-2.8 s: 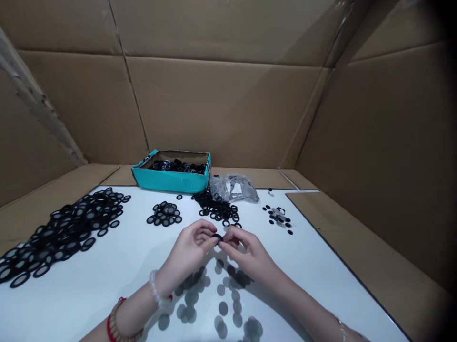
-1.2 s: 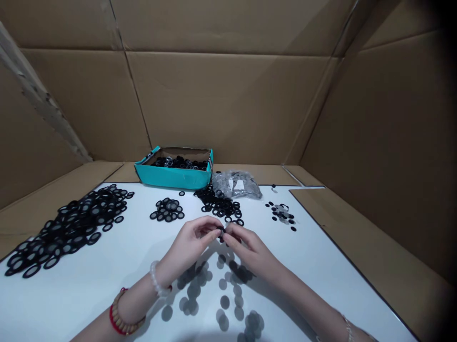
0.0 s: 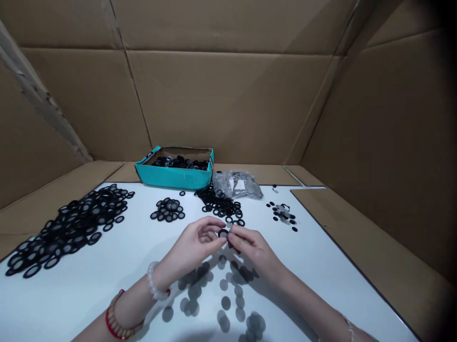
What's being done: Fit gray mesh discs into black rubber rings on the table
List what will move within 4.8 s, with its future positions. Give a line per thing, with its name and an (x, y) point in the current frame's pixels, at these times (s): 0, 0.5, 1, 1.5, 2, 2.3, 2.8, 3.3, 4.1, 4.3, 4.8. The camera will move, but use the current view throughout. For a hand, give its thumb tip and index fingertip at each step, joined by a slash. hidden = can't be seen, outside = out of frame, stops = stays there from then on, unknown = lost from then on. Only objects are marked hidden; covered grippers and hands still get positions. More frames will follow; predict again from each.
black rubber ring with gray mesh disc: (224, 235) (221, 235) (223, 232) (221, 235) (222, 230) (223, 228) (179, 207) hidden hidden hidden hidden
open black rubber ring: hidden hidden hidden hidden hidden hidden hidden (208, 206) (191, 213) (181, 214) (182, 232)
left hand: (227, 237)/(226, 227) (226, 236)/(224, 228) (225, 234)/(222, 234) (225, 233)/(216, 227) (223, 229)/(227, 227) (216, 223)/(224, 223) (185, 208)/(188, 209) (211, 209)/(210, 209) (192, 217)/(194, 211) (182, 218)/(184, 211) (183, 235)/(188, 231)
right hand: (228, 233)/(240, 250) (226, 238)/(238, 254) (223, 238)/(229, 247) (224, 242)/(237, 253) (228, 232)/(233, 248) (228, 229)/(235, 247) (220, 266)/(218, 263) (232, 269)/(224, 270) (228, 241)/(222, 240) (215, 232)/(207, 229) (202, 213)/(199, 214)

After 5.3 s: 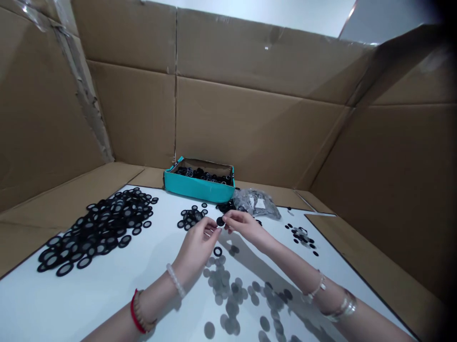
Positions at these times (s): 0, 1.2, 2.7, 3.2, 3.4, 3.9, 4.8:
black rubber ring with solid black center: (221, 221) (238, 241) (251, 245) (248, 247) (248, 244) (250, 242) (254, 250)
left hand: (221, 228)/(222, 229) (230, 241)/(239, 245) (246, 240)/(247, 237) (242, 240)/(245, 239) (244, 240)/(246, 238) (246, 244)/(242, 240) (245, 256)/(251, 249)
right hand: (223, 216)/(223, 225) (242, 245)/(231, 236) (256, 253)/(250, 246) (252, 256)/(246, 253) (252, 253)/(248, 248) (254, 247)/(251, 240) (283, 241)/(275, 254)

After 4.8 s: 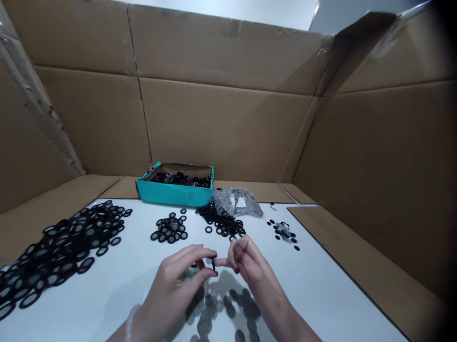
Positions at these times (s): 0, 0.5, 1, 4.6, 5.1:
handful of black rubber rings: hidden hidden hidden (171, 191) (175, 183)
left hand: (210, 268)/(216, 259) (212, 271)/(219, 271) (208, 266)/(214, 258) unknown
right hand: (242, 249)/(237, 264) (247, 257)/(241, 268) (223, 265)/(231, 270) (163, 189)/(164, 186) (166, 178)/(165, 178)

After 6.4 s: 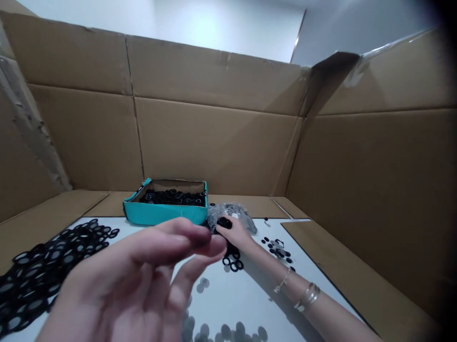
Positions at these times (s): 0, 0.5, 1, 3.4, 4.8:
handful of black rubber rings: (224, 224) (220, 232) (215, 241) (223, 247) (223, 247)

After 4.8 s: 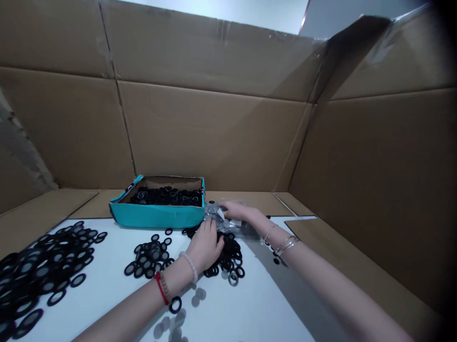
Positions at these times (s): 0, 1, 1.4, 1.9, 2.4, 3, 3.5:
open black rubber ring: (175, 305) (175, 305) (175, 305) (175, 305) (175, 305) (181, 270) (183, 289)
clear plastic bag of mesh discs: (227, 219) (233, 218) (233, 218) (234, 227) stops
bunch of gray mesh discs: hidden hidden (214, 234) outside outside outside outside
left hand: (222, 236)/(218, 222) (228, 234)/(222, 219) (221, 237)/(222, 222) outside outside (187, 286)/(191, 282) (194, 339)/(213, 330)
right hand: (218, 214)/(217, 210) (231, 197)/(233, 198) (238, 215)/(237, 218) (234, 316)/(244, 325) outside outside outside

